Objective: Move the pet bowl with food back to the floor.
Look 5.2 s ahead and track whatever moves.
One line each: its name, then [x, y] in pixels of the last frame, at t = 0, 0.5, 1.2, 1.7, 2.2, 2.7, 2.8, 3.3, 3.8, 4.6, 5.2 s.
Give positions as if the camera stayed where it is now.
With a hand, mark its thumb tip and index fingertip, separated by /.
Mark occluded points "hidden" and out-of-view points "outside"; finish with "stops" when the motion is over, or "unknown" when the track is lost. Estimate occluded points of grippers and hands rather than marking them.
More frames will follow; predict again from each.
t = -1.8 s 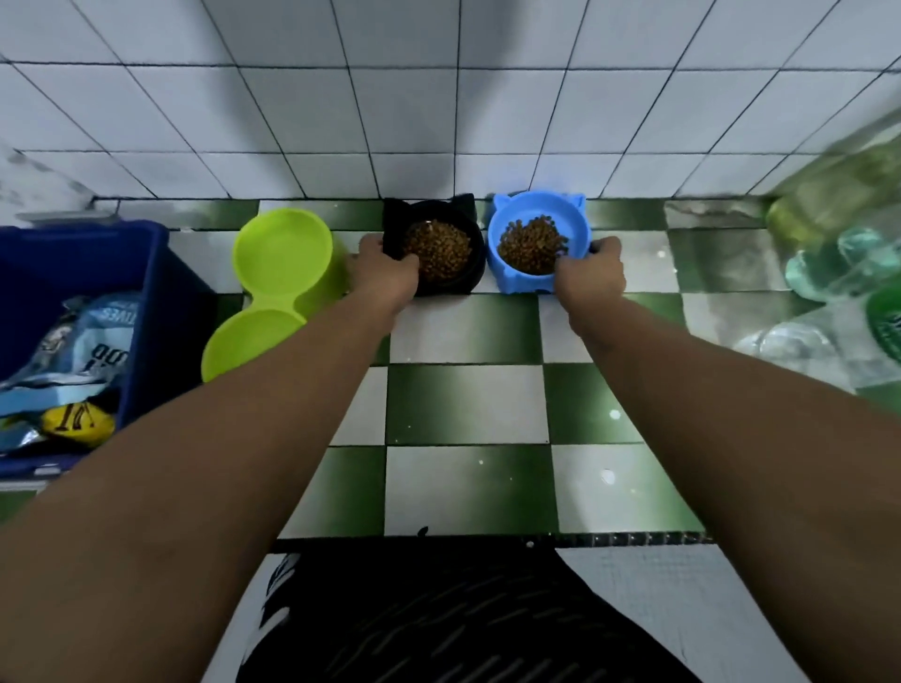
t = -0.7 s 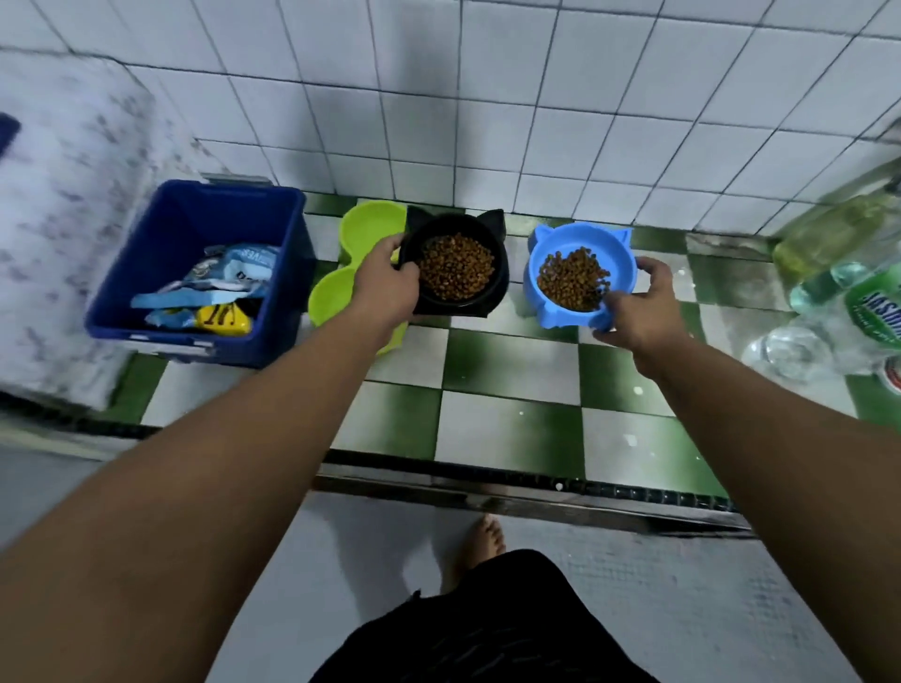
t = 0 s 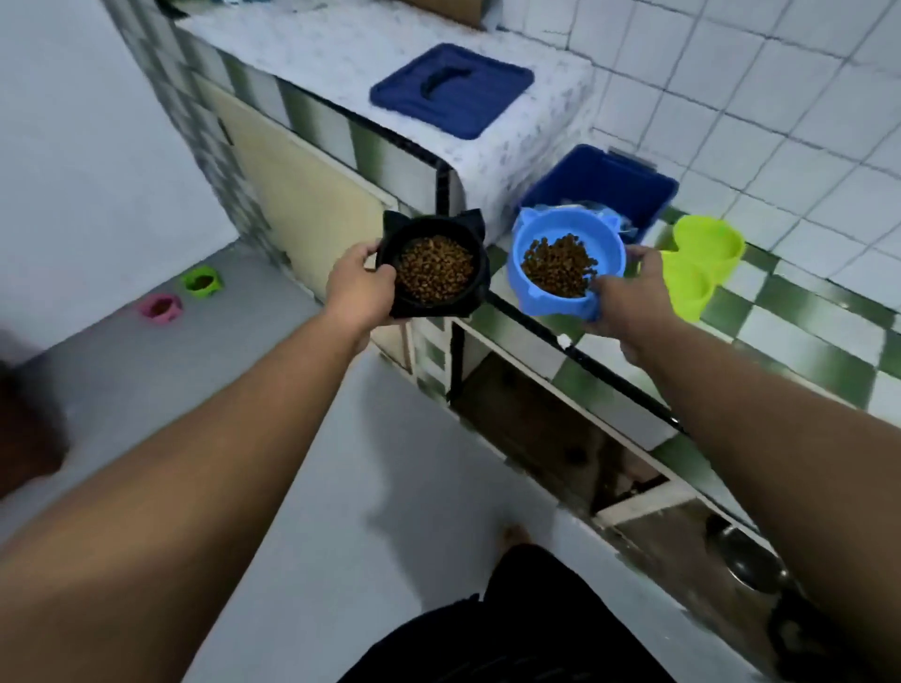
black cat-ear bowl: [434, 265] [204, 306] [85, 280] [109, 285] [166, 324] [183, 333] stops
blue cat-ear bowl: [566, 262] [321, 252] [168, 220] [156, 229] [203, 294] [222, 305] [224, 307] stops
left hand: [387, 269]/[389, 247] [158, 331]/[140, 314] [43, 297]/[32, 297] [76, 295]/[74, 293] [146, 333]/[143, 333] [166, 339]/[162, 341] [165, 339]/[163, 342] [168, 341]/[161, 344] [125, 292]/[121, 292] [49, 205]/[46, 201] [111, 181]/[113, 172]
right hand: [593, 284]/[614, 254] [349, 261]/[354, 235] [192, 220]/[189, 200] [177, 226]/[173, 214] [214, 292]/[214, 282] [233, 302]/[232, 293] [234, 303]/[238, 296] [236, 304]/[241, 298] [175, 267]/[181, 259] [90, 172]/[101, 161] [157, 167]/[173, 151]

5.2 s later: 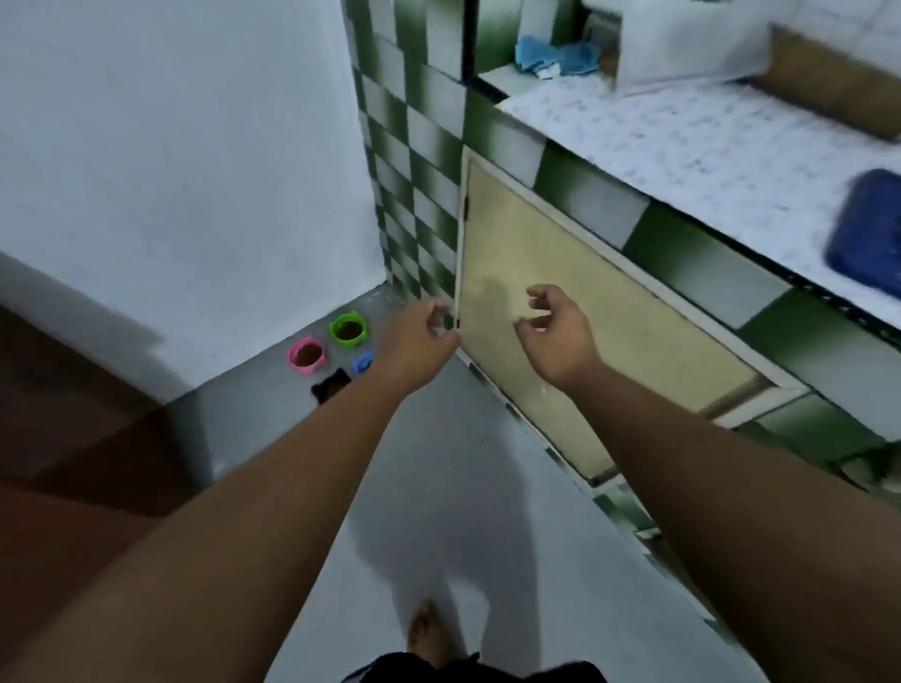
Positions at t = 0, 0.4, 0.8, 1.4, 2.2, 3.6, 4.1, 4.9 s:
left hand: [456, 332]/[448, 311] [772, 418]/[768, 393] outside outside outside outside outside outside
right hand: [516, 319]/[527, 293] outside outside outside outside outside outside outside

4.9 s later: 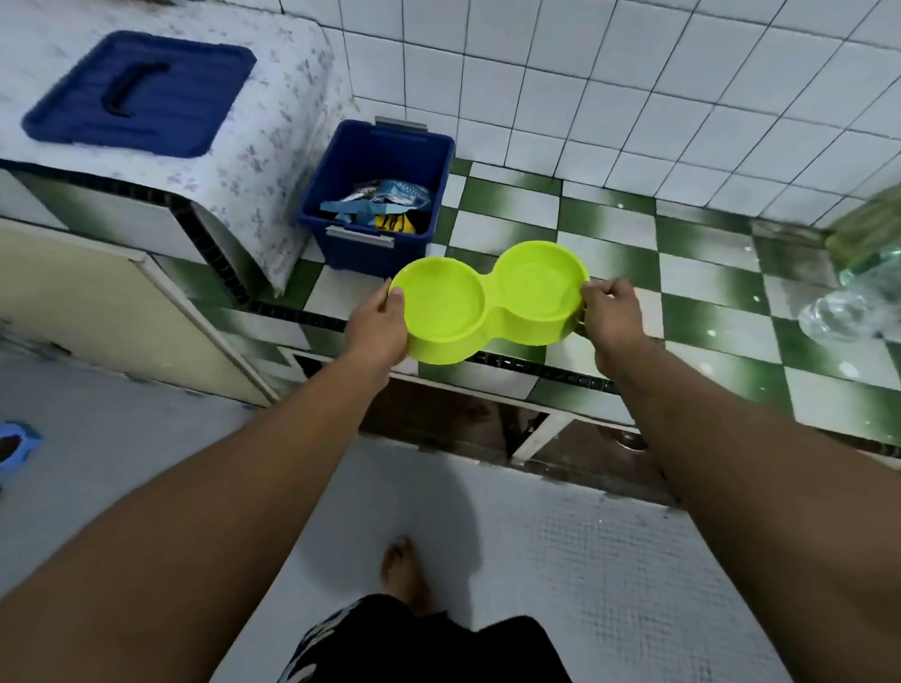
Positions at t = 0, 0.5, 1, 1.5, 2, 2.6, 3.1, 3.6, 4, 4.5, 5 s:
lime green double pet bowl: [489, 300] [312, 377] outside outside outside outside outside outside outside outside outside
left hand: [393, 287]/[394, 283] [183, 394]/[198, 379] outside outside outside outside outside outside outside outside outside
right hand: [582, 288]/[589, 296] [414, 332]/[423, 341] [84, 405]/[105, 377] outside outside outside outside outside outside outside outside

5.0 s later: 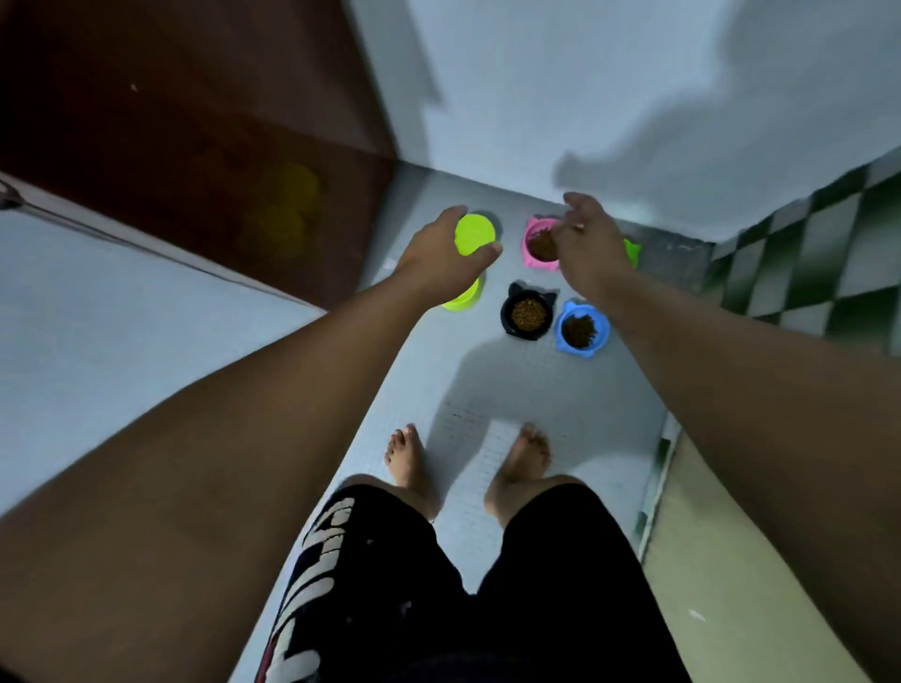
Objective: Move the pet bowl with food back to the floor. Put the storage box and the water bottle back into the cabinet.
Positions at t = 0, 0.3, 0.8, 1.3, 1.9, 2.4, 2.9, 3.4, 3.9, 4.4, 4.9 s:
left hand: [500, 244]/[461, 209] [529, 269]/[494, 209] [569, 544]/[559, 426] outside unknown
right hand: [557, 223]/[559, 199] [599, 268]/[624, 224] [633, 526]/[712, 476] outside unknown

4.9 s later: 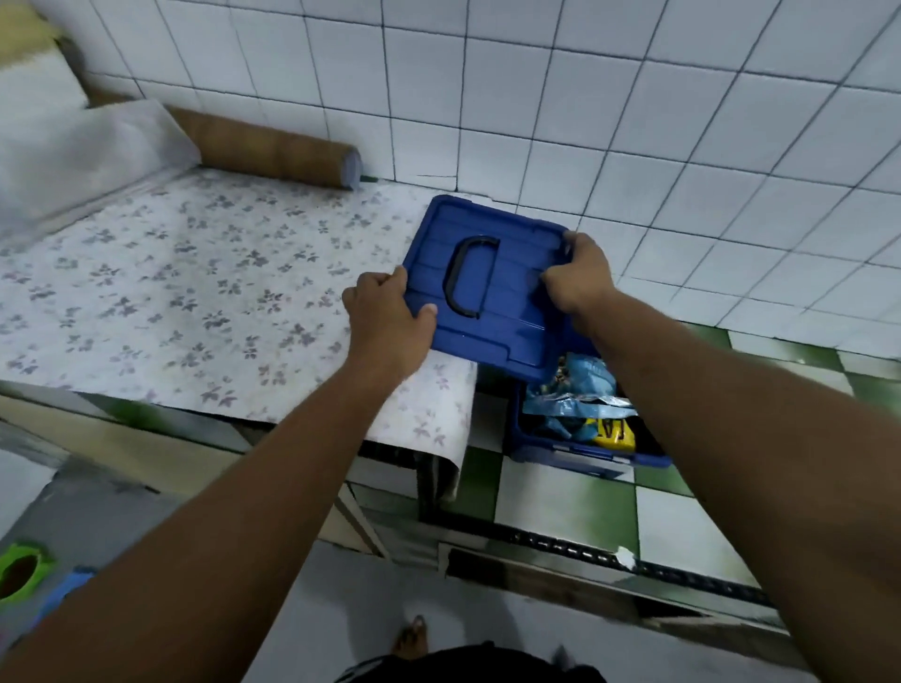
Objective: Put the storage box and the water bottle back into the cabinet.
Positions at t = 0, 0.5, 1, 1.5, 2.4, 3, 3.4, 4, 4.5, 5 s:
dark blue lid with black handle: [487, 286] [591, 360] [588, 376] [592, 375] [591, 377] [603, 377] [599, 381] stops
left hand: [427, 301]/[395, 267] [594, 398]/[532, 353] [577, 421]/[528, 373] [586, 399]/[531, 351] [522, 374]/[513, 348] [518, 376]/[510, 349] [518, 380]/[511, 353] [523, 382]/[505, 362] [593, 496]/[536, 458] [599, 468]/[573, 456]
right hand: [548, 280]/[562, 240] [660, 344]/[657, 302] [650, 365]/[650, 328] [618, 334]/[626, 287] [602, 295]/[594, 294] [606, 309]/[596, 305] [602, 311]/[592, 307] stops

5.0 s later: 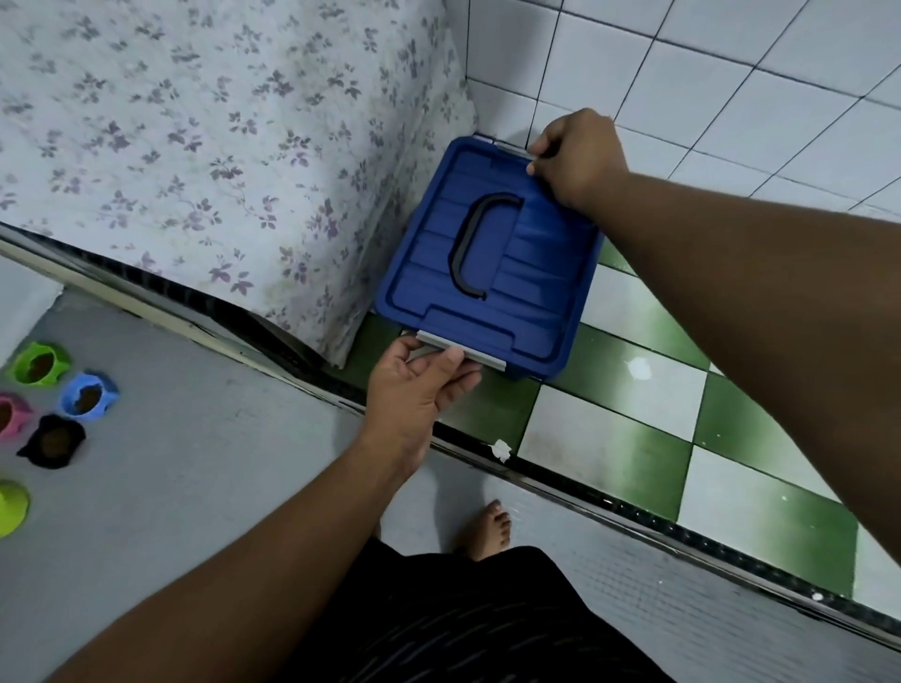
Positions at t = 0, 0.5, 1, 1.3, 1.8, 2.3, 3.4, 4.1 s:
dark blue storage box: [479, 360] [479, 360] [492, 362] [515, 378] [402, 635] outside [461, 439] [450, 504]
dark blue lid with black handle: [493, 256] [493, 256] [496, 257] [499, 278] [452, 476] [419, 596] [473, 403] [455, 475]
left hand: [459, 353]/[444, 336] [467, 336]/[463, 337] [461, 329]/[461, 336] [397, 283]/[370, 283] [421, 511]/[371, 386] [387, 634]/[360, 529] [458, 417]/[441, 376] [452, 515]/[442, 462]
right hand: [540, 166]/[537, 157] [546, 168]/[530, 168] [547, 170]/[535, 170] [588, 235]/[597, 235] [505, 507]/[611, 450] [437, 666]/[528, 591] [477, 427]/[519, 399] [474, 522]/[511, 483]

